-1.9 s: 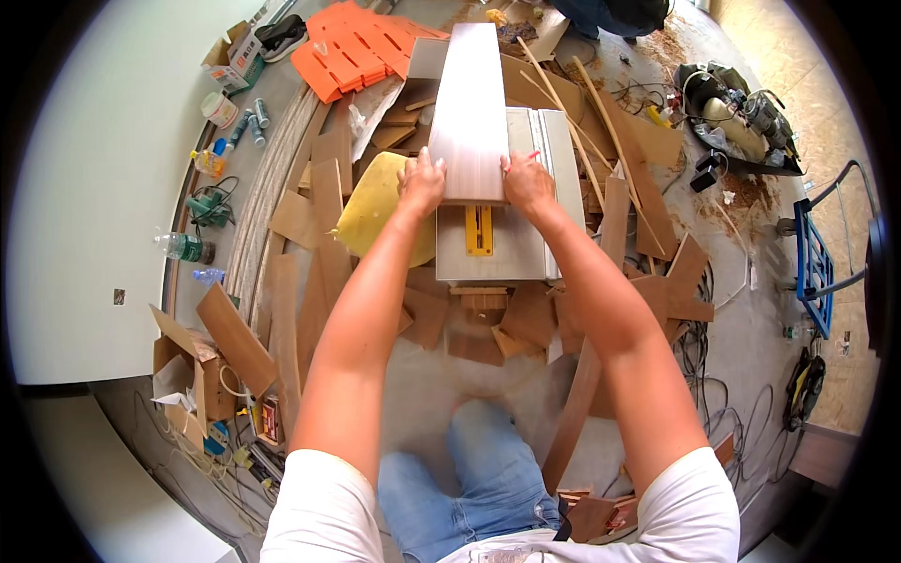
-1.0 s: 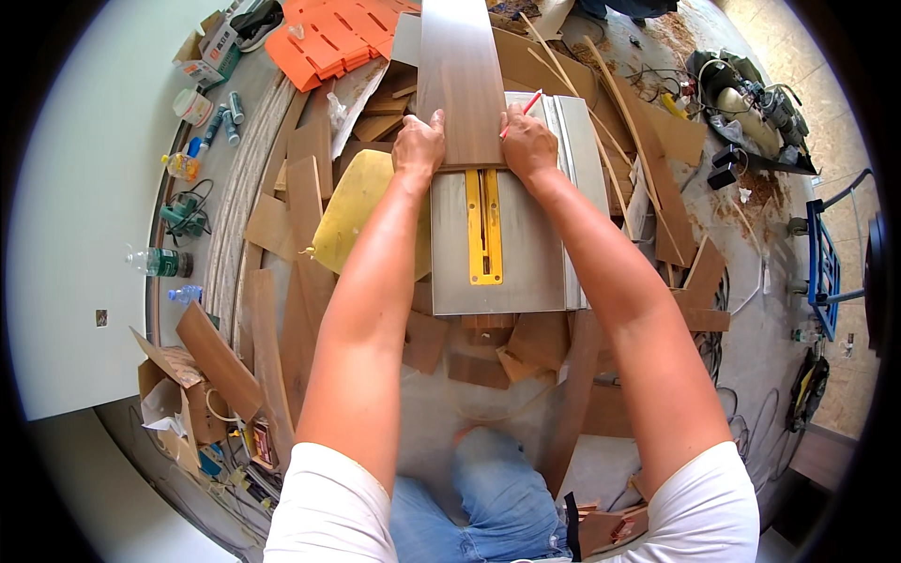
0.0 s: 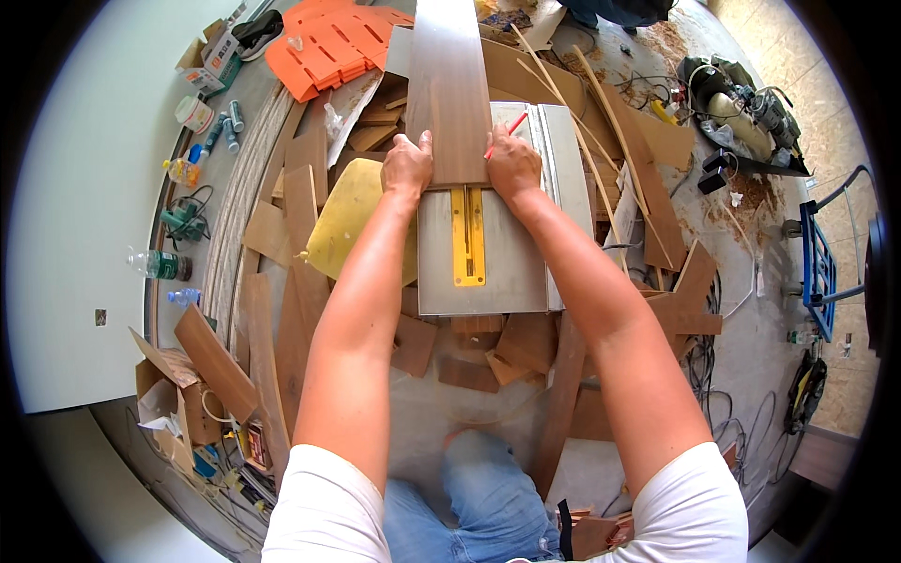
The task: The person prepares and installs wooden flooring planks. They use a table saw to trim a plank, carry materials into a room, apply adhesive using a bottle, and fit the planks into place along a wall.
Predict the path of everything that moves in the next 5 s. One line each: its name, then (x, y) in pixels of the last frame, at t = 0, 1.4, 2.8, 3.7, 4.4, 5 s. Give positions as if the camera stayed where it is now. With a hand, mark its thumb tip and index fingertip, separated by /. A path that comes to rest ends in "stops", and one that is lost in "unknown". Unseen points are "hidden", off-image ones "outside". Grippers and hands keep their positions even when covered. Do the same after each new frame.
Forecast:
wide long wooden floor plank: (449, 91) (453, 119) (454, 186) (454, 212) (456, 257) (454, 292)
red carpenter pencil: (510, 132) (516, 186) (523, 273) (522, 340) (520, 390) (519, 424)
left hand: (427, 132)/(404, 146) (431, 181)/(405, 187) (433, 266)/(410, 272) (432, 329)/(408, 330) (434, 383)/(411, 378) (434, 417)/(410, 409)
right hand: (493, 137)/(499, 139) (498, 192)/(505, 196) (505, 279)/(511, 282) (498, 341)/(507, 334) (498, 391)/(507, 384) (496, 424)/(504, 415)

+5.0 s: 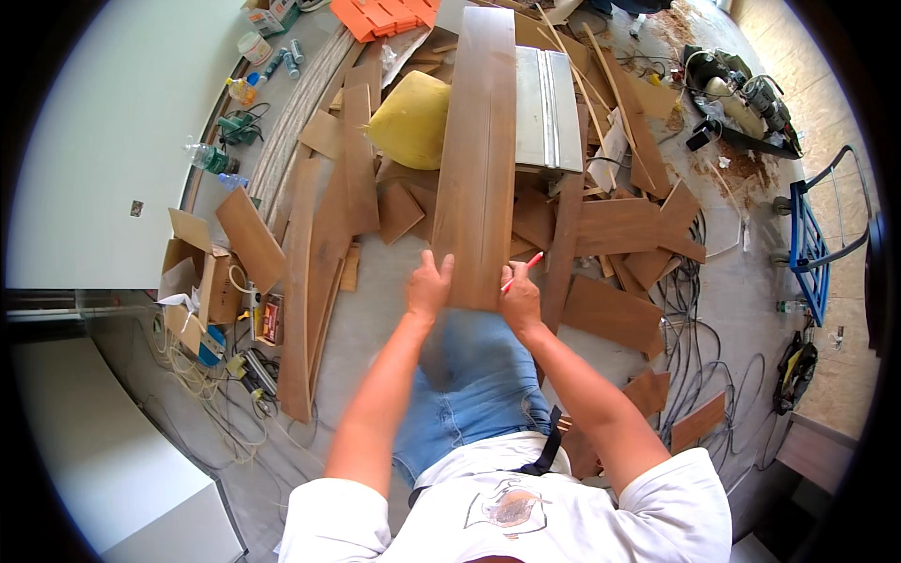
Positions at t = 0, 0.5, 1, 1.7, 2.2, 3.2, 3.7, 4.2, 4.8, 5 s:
wide long wooden floor plank: (479, 152) (477, 164) (478, 188) (474, 210) (475, 217) (461, 254) (454, 271) (443, 285) (317, 311) (319, 302)
narrow ripped wooden strip: hidden hidden hidden hidden hidden hidden (493, 301) (509, 303) (545, 298) (530, 288)
red carpenter pencil: (522, 272) hidden hidden hidden hidden (510, 340) (513, 359) (524, 362) (572, 362) (561, 357)
left hand: (452, 256)/(430, 257) (450, 278)/(431, 276) (446, 309)/(426, 306) (446, 341)/(426, 335) (445, 351)/(427, 345) (435, 396)/(421, 388) (436, 416)/(421, 408) (408, 426)/(415, 420) (319, 407)/(320, 414) (313, 402)/(309, 402)
right hand: (503, 267)/(511, 264) (500, 242)/(507, 248) (498, 273)/(505, 278) (496, 303)/(502, 307) (500, 287)/(497, 292) (489, 340)/(508, 314) (492, 362)/(509, 336) (511, 356)/(519, 336) (556, 353)/(564, 330) (537, 353)/(545, 330)

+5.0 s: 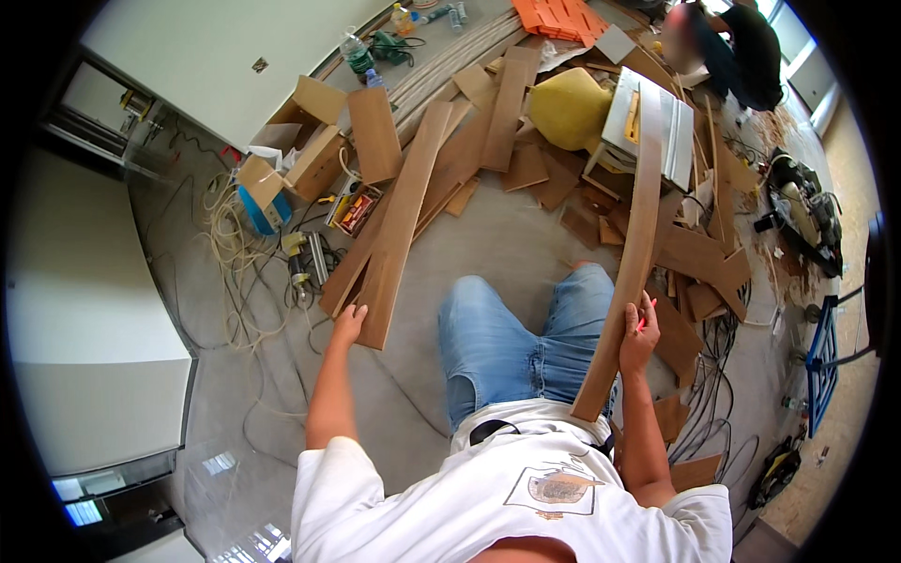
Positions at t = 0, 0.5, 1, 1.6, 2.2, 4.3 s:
wide long wooden floor plank: (403, 222) (402, 196) stops
narrow ripped wooden strip: (641, 246) (555, 178) (445, 178) (442, 136) (474, 91) (660, 222)
second narrow wooden strip: (667, 214) (667, 214) (667, 214) hidden hidden (632, 207)
red carpenter pencil: (646, 315) (554, 255) (617, 226) (682, 100) (678, 94) (626, 230)
left hand: (363, 305)/(354, 307) (474, 211)/(472, 207) (410, 245)/(397, 240) (424, 290)/(390, 280) (438, 266)/(412, 253) (612, 265)/(586, 247)
right hand: (630, 304)/(638, 289) (531, 255)/(550, 232) (602, 232)/(608, 221) (668, 107)/(671, 103) (679, 88)/(675, 91) (619, 210)/(621, 219)

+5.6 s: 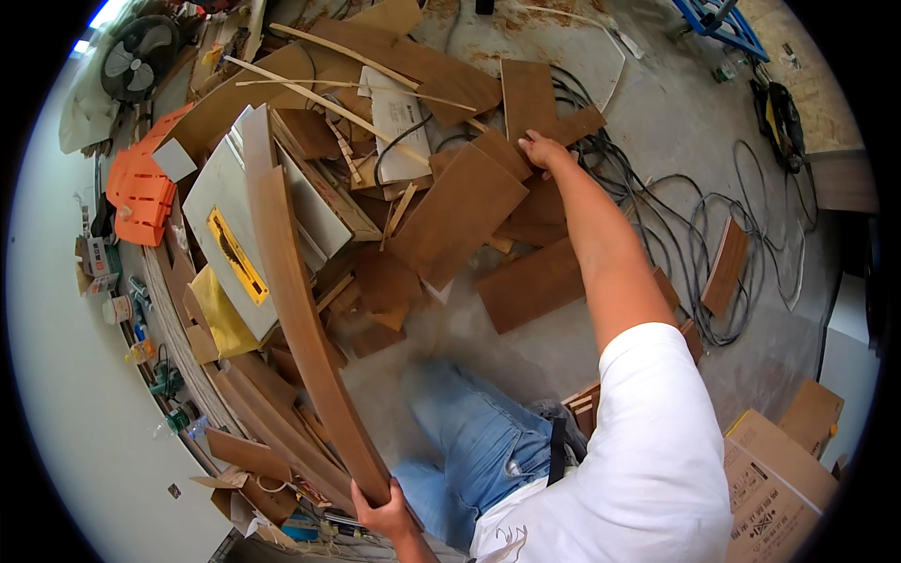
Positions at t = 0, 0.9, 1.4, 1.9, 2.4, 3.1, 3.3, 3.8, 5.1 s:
narrow ripped wooden strip: (307, 338) (364, 367) (381, 414) (361, 387) (367, 390) (367, 390) (367, 390) (367, 390) (434, 402)
second narrow wooden strip: (296, 303) (351, 330) (372, 379) (356, 357) (365, 361) (365, 361) (365, 361) (365, 361) (425, 375)
short wooden plank: (563, 132) (736, 130) (835, 197) (674, 368) (438, 484) outside outside outside outside
red carpenter pencil: hidden (715, 130) (721, 213) (688, 385) (480, 460) (426, 533) (437, 472) (468, 416) hidden
left hand: (393, 481)/(356, 478) (431, 504)/(395, 500) (416, 473)/(383, 471) (393, 449)/(359, 445) (378, 523)/(363, 517) outside outside outside outside
right hand: (525, 139)/(532, 136) (704, 122)/(718, 114) unknown

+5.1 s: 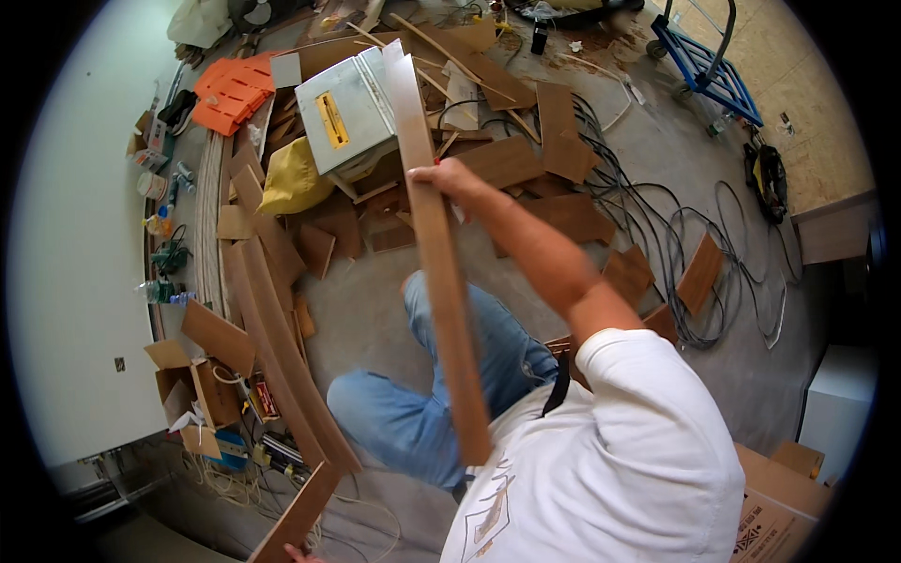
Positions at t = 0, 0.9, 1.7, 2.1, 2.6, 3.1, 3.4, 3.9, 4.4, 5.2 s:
narrow ripped wooden strip: (441, 260) (648, 422) (670, 485) (649, 486) outside outside outside (207, 536) (162, 508) (120, 480)
second narrow wooden strip: (436, 246) (642, 421) (663, 483) (643, 481) (502, 561) outside outside (216, 532) (170, 504) (124, 477)
short wooden plank: (296, 518) (316, 557) outside outside outside outside outside outside outside (174, 551)
red carpenter pencil: hidden (686, 436) (696, 489) hidden hidden hidden hidden hidden hidden hidden
left hand: (284, 543)/(273, 541) outside/(301, 546) outside outside outside outside outside outside outside (173, 553)/(177, 553)
right hand: (411, 173)/(422, 180) (672, 458)/(686, 441) (688, 518)/(702, 500) (651, 549)/(677, 519) outside outside outside outside/(212, 557) (164, 531)/(167, 524) (115, 488)/(114, 477)

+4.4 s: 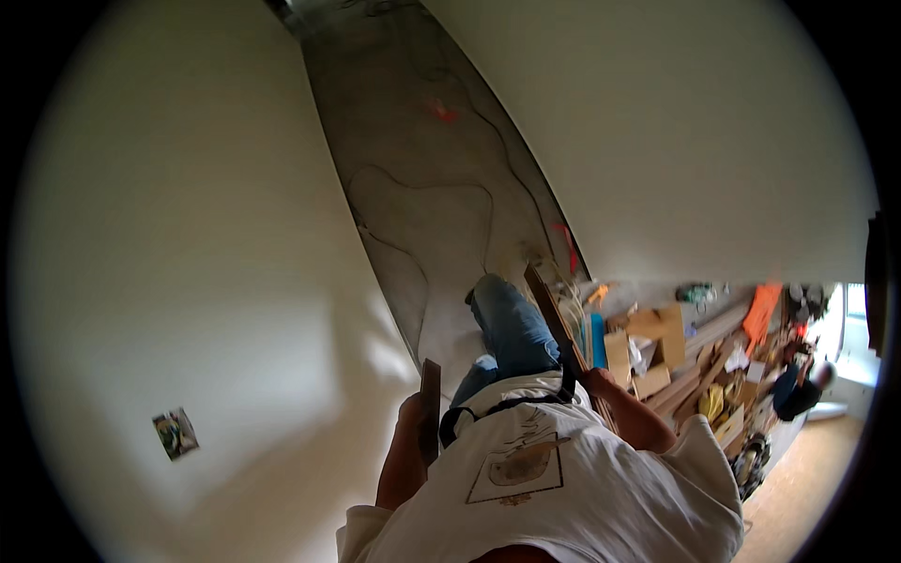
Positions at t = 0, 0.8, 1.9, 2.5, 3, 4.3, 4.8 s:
narrow ripped wooden strip: (566, 341) (460, 111) outside outside outside outside outside
second narrow wooden strip: (563, 341) (456, 110) outside outside outside outside outside
short wooden plank: (429, 408) (356, 214) (314, 36) (301, 1) outside outside outside
left hand: (424, 408)/(420, 402) (360, 220)/(358, 223) (316, 34)/(316, 38) outside/(299, 3) outside outside outside
right hand: (571, 380)/(578, 382) (479, 131)/(499, 136) outside outside outside outside outside

